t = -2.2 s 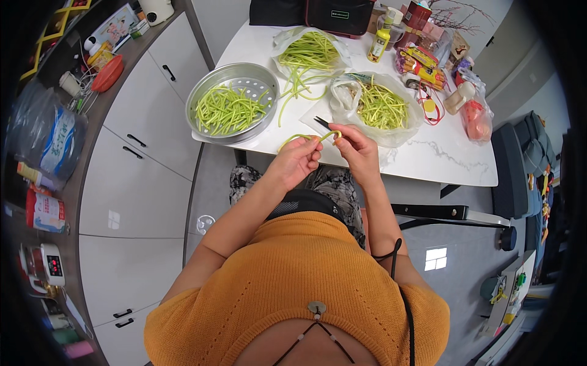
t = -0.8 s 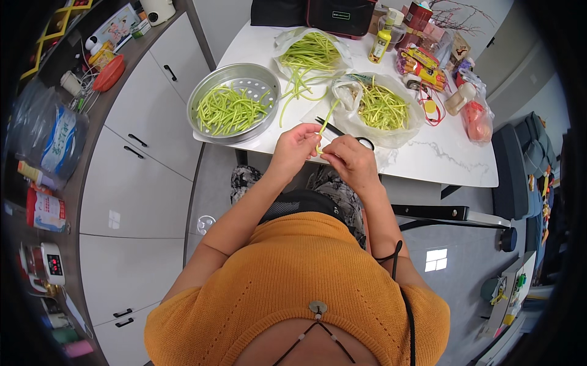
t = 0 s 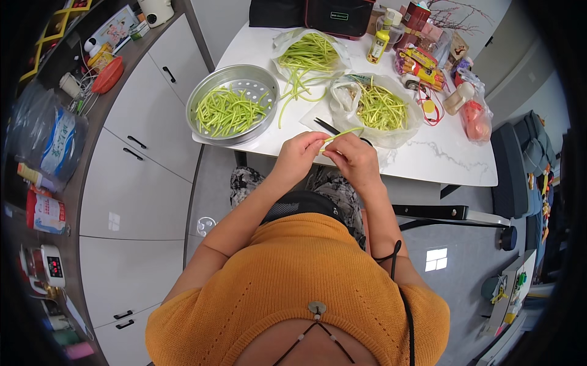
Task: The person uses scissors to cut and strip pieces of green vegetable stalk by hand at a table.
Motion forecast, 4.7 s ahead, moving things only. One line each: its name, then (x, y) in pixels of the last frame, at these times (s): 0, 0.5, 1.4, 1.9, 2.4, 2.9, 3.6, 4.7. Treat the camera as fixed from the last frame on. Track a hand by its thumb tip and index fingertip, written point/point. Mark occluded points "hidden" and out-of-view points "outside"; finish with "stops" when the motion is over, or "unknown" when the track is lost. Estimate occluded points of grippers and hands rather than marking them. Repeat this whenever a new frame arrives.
black scissors: (330, 129) (330, 129) (348, 140) (383, 135) (389, 120) (384, 127) (343, 131) (336, 137)
green vegetable stalk: (339, 135) (327, 119) (322, 112) (340, 94) (367, 112) (362, 115) hidden hidden
green vegetable stalk: (284, 107) (284, 107) (284, 107) (284, 107) (284, 107) (284, 107) (284, 107) (316, 111)
left hand: (320, 140)/(326, 136) (304, 136)/(312, 134) (304, 129)/(310, 126) (324, 110)/(328, 106) (357, 123)/(360, 115) (351, 124)/(354, 114) (274, 120)/(275, 112) (276, 130)/(279, 120)
right hand: (329, 152)/(334, 147) (389, 111)/(394, 104) (360, 155)/(359, 140) (386, 167)/(377, 150) (390, 147)/(379, 141) (379, 153)/(377, 142) (361, 157)/(360, 140) (359, 129)/(360, 115)

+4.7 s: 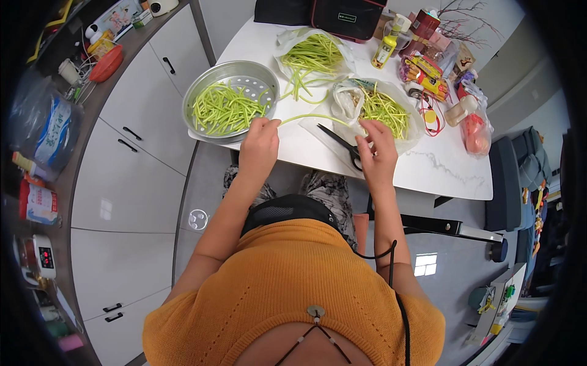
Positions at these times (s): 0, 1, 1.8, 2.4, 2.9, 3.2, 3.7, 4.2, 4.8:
green vegetable stalk: (316, 115) (347, 145) (339, 144) (312, 166) (274, 135) (284, 139) (303, 149) (322, 157) (316, 152)
left hand: (275, 132)/(278, 122) (313, 166)/(320, 159) (322, 179)/(326, 169) (308, 152)/(315, 148) (261, 127)/(263, 122) (273, 131)/(273, 127) (298, 144)/(297, 141) (315, 160)/(315, 158) (307, 153)/(307, 151)
right hand: (359, 138)/(362, 123) (353, 164)/(349, 140) (349, 147)/(349, 142) (329, 157)/(328, 152) (373, 143)/(374, 137) (391, 121)/(392, 113) (322, 161)/(324, 157) (340, 145)/(339, 144) (356, 143)/(351, 141)

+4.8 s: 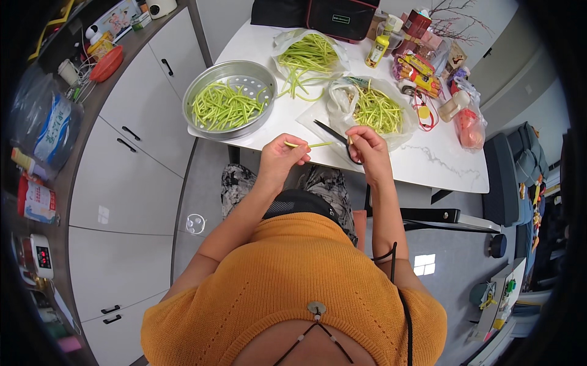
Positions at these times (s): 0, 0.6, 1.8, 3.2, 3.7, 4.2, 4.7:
green vegetable stalk: (314, 145) (321, 155) hidden hidden hidden hidden hidden
green vegetable stalk: (311, 100) (311, 100) (311, 100) (297, 103) (312, 115) (323, 133) (334, 130)
left hand: (305, 146)/(304, 144) (316, 159)/(316, 153) (239, 100)/(234, 89) (296, 110)/(303, 107) (304, 120)/(304, 105) (310, 137)/(313, 131) (327, 145)/(330, 144)
right hand: (352, 135)/(347, 133) (337, 147)/(336, 147) (384, 111)/(389, 105) (347, 125)/(349, 121) (329, 139)/(331, 136) (339, 133)/(340, 132) (345, 124)/(344, 121)

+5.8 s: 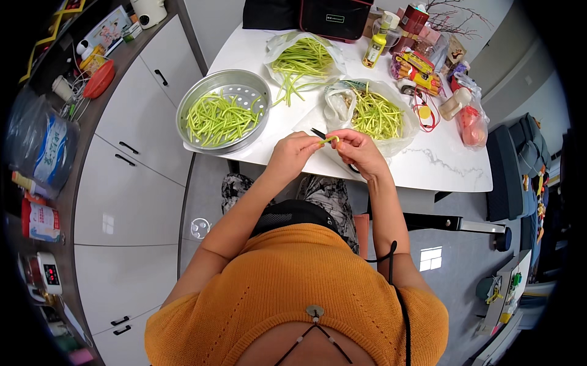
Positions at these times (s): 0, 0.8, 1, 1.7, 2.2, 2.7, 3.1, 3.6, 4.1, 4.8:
green vegetable stalk: (329, 140) (328, 134) (328, 132) (332, 145) (327, 141) (325, 135) (315, 131) (238, 93) hidden hidden
left hand: (317, 147)/(320, 142) (317, 149)/(321, 145) (313, 148)/(318, 142) (314, 144)/(315, 138) (314, 145)/(318, 141) (316, 143)/(320, 142) (307, 134)/(314, 132) (238, 101)/(235, 95) (301, 121)/(298, 109) (298, 133)/(294, 122)
right hand: (336, 142)/(328, 136) (336, 134)/(337, 134) (340, 129)/(333, 132) (339, 141)/(326, 137) (327, 146)/(322, 136) (328, 137)/(331, 128) (321, 144)/(325, 139) (369, 120)/(372, 116) (381, 115)/(387, 107) (357, 127)/(361, 123)

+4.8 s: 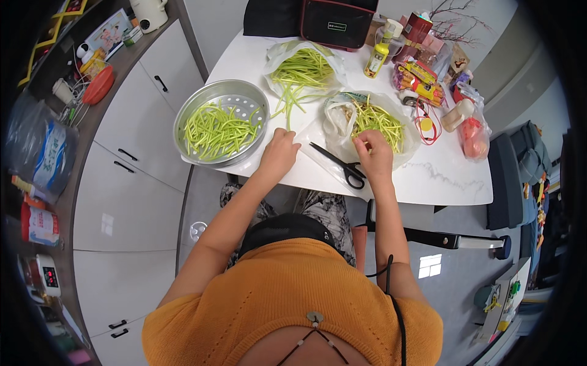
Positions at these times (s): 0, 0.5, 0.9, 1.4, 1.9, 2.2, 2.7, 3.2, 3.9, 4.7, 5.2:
green vegetable stalk: (289, 113) (291, 143) (290, 155) (299, 148) (328, 158) (330, 151) (328, 143) (258, 111) hidden hidden hidden
left hand: (297, 146)/(292, 135) (268, 168)/(270, 163) (265, 159)/(269, 155) (277, 146)/(281, 142) (306, 161)/(310, 162) (310, 165)/(314, 167) (315, 165)/(317, 165) (261, 132)/(263, 130) (229, 130)/(227, 124) (272, 169)/(272, 166) (263, 167)/(262, 163)
right hand: (356, 142)/(361, 138) (320, 153)/(322, 144) (310, 153)/(306, 144) (321, 158)/(319, 152) (330, 162)/(320, 142) (334, 155)/(325, 144) (333, 139)/(332, 136) (355, 133)/(353, 130) (396, 126)/(400, 117) (299, 122)/(296, 109) (292, 111)/(294, 105)

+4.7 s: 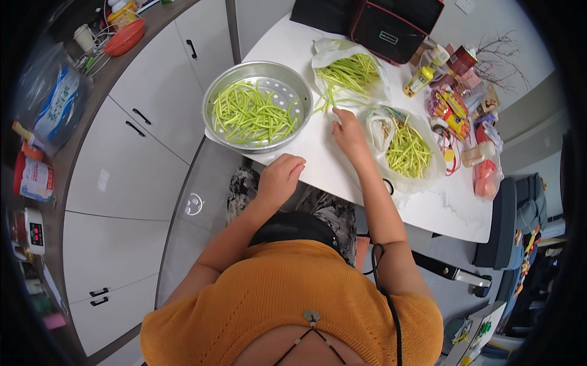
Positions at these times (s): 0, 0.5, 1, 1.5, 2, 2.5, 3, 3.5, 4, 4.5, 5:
green vegetable stalk: (348, 102) (348, 100) (367, 115) (368, 149) (380, 157) (372, 159) (361, 153) (304, 113) (308, 126) (328, 144) (334, 144)
left hand: (301, 166)/(302, 162) (293, 162)/(293, 158) (318, 155)/(320, 142) (345, 151)/(353, 135) (352, 160)/(357, 154) (353, 168)/(356, 162) (352, 173)/(352, 174) (312, 127)/(316, 128) (321, 136)/(321, 132) (338, 153)/(339, 149) (329, 145)/(328, 135)
right hand: (334, 124)/(334, 110) (329, 110)/(331, 104) (374, 138)/(373, 133) (381, 172)/(380, 154) (388, 180)/(383, 150) (383, 153)/(379, 145) (372, 152)/(374, 147) (395, 156)/(398, 151) (397, 150)/(400, 144) (348, 164)/(352, 149) (349, 165)/(352, 159)

